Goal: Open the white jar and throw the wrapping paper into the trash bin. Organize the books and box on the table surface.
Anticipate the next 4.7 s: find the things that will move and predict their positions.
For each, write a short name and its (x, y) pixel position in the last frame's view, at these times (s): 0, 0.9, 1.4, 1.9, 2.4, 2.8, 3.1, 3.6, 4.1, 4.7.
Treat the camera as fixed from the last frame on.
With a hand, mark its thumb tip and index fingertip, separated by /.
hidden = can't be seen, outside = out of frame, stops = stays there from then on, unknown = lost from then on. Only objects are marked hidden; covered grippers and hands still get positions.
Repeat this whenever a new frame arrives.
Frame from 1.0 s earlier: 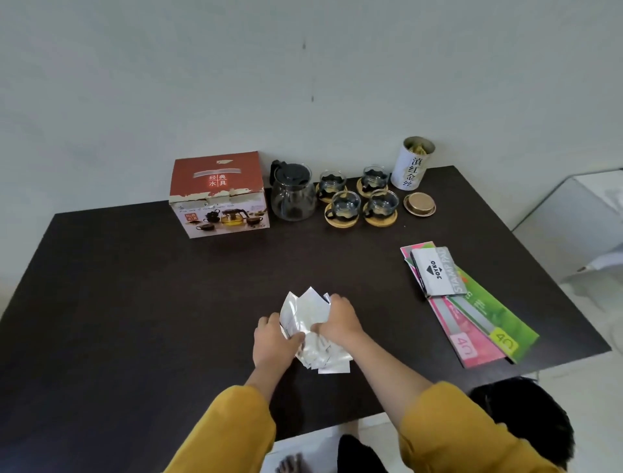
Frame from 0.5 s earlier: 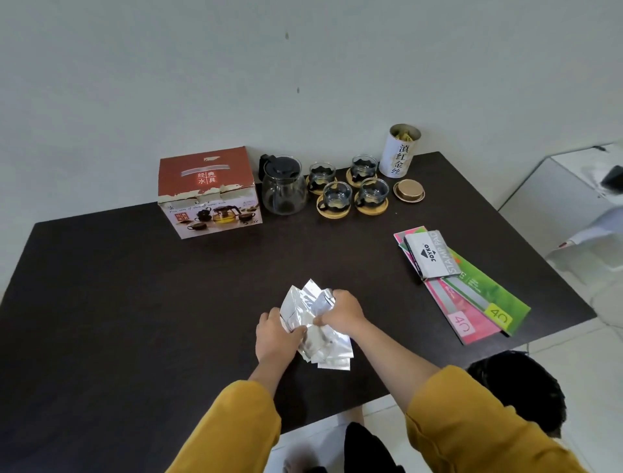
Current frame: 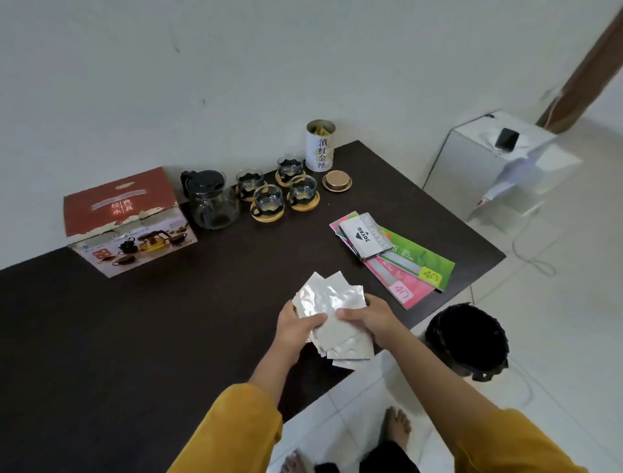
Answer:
bunch of silver foil wrappers: (334, 319) (522, 346) (492, 326) (479, 326) (479, 326) hidden hidden hidden hidden hidden
long green book: (405, 256) (405, 256) (405, 256) (405, 256) (405, 256) (397, 255) (383, 256) stops
long pink book: (386, 270) (386, 270) (386, 270) (386, 270) (386, 270) (383, 273) (369, 268) hidden hidden hidden
left hand: (326, 318)/(312, 302) (522, 340)/(497, 324) (490, 326)/(468, 317) (516, 295)/(502, 286) (413, 256)/(397, 250) (388, 264)/(372, 266) (385, 268)/(369, 264) (386, 278)/(365, 269) stops
right hand: (334, 317)/(341, 305) (540, 349)/(542, 347) (510, 338)/(518, 345) (537, 307)/(533, 306) (445, 253)/(443, 244) (403, 260)/(400, 239) (392, 263)/(388, 245) (397, 273)/(394, 250) stops

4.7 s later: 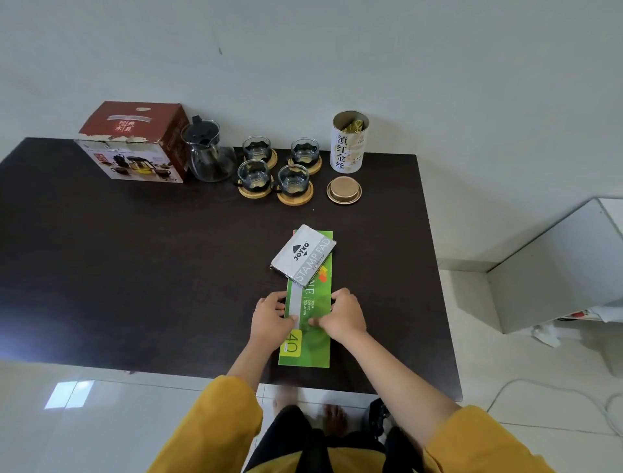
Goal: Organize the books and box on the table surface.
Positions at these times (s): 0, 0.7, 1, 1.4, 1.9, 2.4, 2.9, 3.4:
long green book: (308, 299) (309, 300) (309, 300) (309, 300) (309, 298) (316, 290) (391, 221) (401, 194)
white and grey Joyko stamp pad box: (304, 255) (306, 258) (307, 258) (313, 257) (311, 255) (318, 248) (388, 194) (392, 171)
left hand: (295, 315)/(287, 293) (288, 234)/(288, 238) (292, 234)/(298, 240) (294, 242)/(293, 240) (294, 242)/(292, 243) (300, 235)/(302, 239) (376, 176)/(370, 179) (382, 156)/(385, 165)
right hand: (306, 321)/(328, 300) (328, 249)/(330, 251) (328, 247)/(326, 244) (328, 243)/(333, 236) (320, 243)/(328, 244) (327, 235)/(336, 233) (401, 182)/(406, 179) (402, 159)/(405, 159)

